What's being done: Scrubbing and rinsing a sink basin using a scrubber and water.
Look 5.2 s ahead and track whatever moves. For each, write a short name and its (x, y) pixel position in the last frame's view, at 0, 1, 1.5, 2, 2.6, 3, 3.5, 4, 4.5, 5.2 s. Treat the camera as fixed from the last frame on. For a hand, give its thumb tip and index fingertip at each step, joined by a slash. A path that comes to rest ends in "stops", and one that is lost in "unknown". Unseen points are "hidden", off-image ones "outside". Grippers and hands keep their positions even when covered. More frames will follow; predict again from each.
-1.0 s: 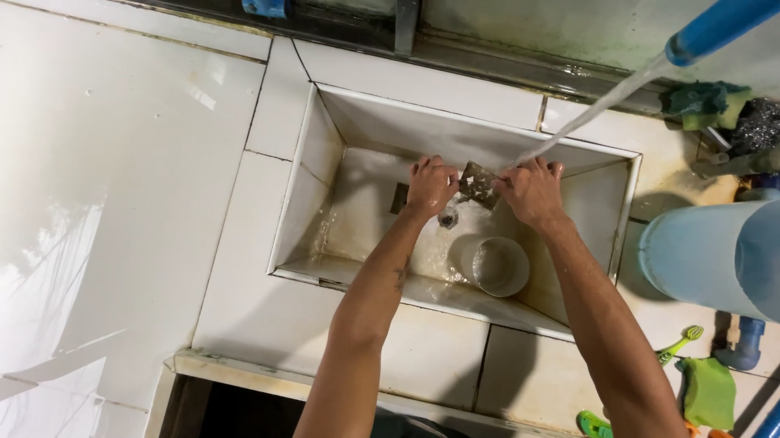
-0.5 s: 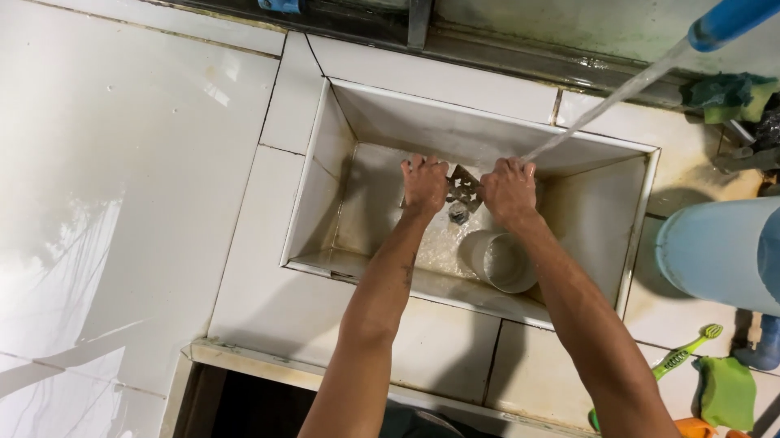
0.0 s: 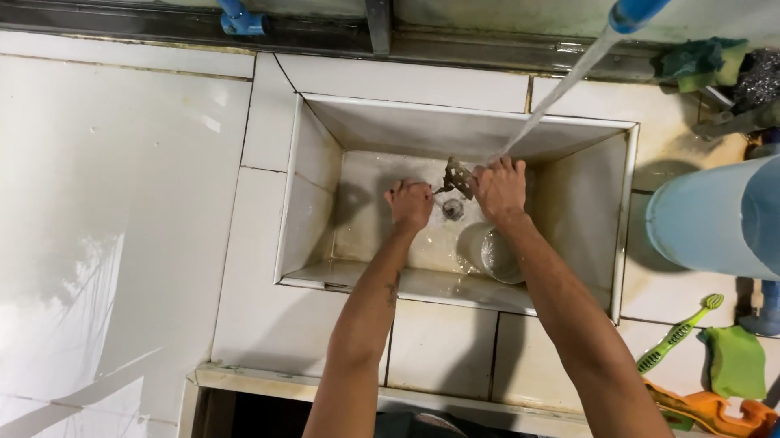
square perforated metal drain cover: (458, 178) (461, 172) (478, 172) (434, 179) (437, 173) (440, 173) (436, 179) (442, 195) (452, 200) (456, 182)
left hand: (427, 198)/(427, 202) (445, 186)/(444, 191) (412, 197)/(411, 202) (423, 185)/(419, 170) (432, 181)/(425, 172) (425, 175)/(427, 182) (427, 178)/(426, 180) (419, 177)/(418, 183) (408, 177)/(406, 181) (436, 183)/(438, 170)
right hand: (469, 180)/(479, 182) (476, 178)/(482, 179) (492, 175)/(501, 173) (452, 182)/(458, 185) (450, 180)/(460, 182) (453, 181)/(462, 182) (450, 190)/(459, 192) (457, 207)/(460, 209) (460, 213)/(468, 217) (466, 189)/(479, 194)

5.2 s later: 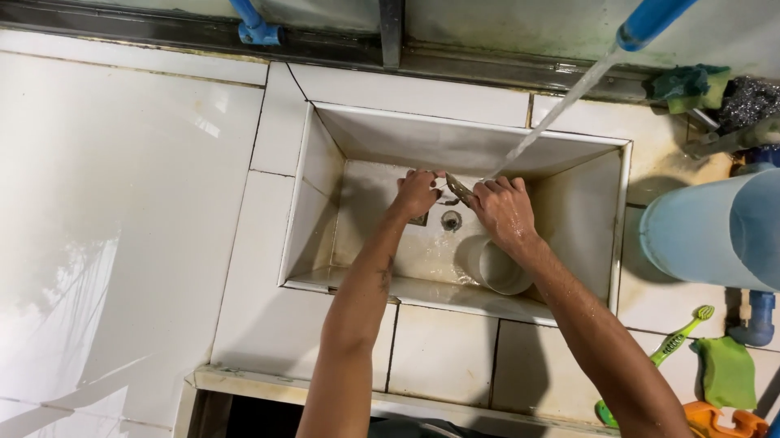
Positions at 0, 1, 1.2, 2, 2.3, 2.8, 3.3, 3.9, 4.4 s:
square perforated metal drain cover: (459, 190) (455, 190) (460, 183) (459, 181) (453, 180) (456, 175) (464, 176) (467, 170) (471, 158)
left hand: (438, 191)/(441, 179) (445, 195)/(443, 204) (451, 214)/(450, 217) (423, 200)/(428, 188) (432, 197)/(430, 179) (443, 187)/(446, 187) (420, 202)/(424, 196) (457, 177)/(459, 180) (431, 195)/(427, 203)
right hand: (469, 196)/(481, 202) (469, 198)/(473, 199) (474, 188)/(480, 193) (471, 190)/(478, 192) (468, 189)/(474, 193) (474, 187)/(477, 188) (481, 188)/(484, 190) (480, 182)/(487, 186) (489, 170)/(495, 185)

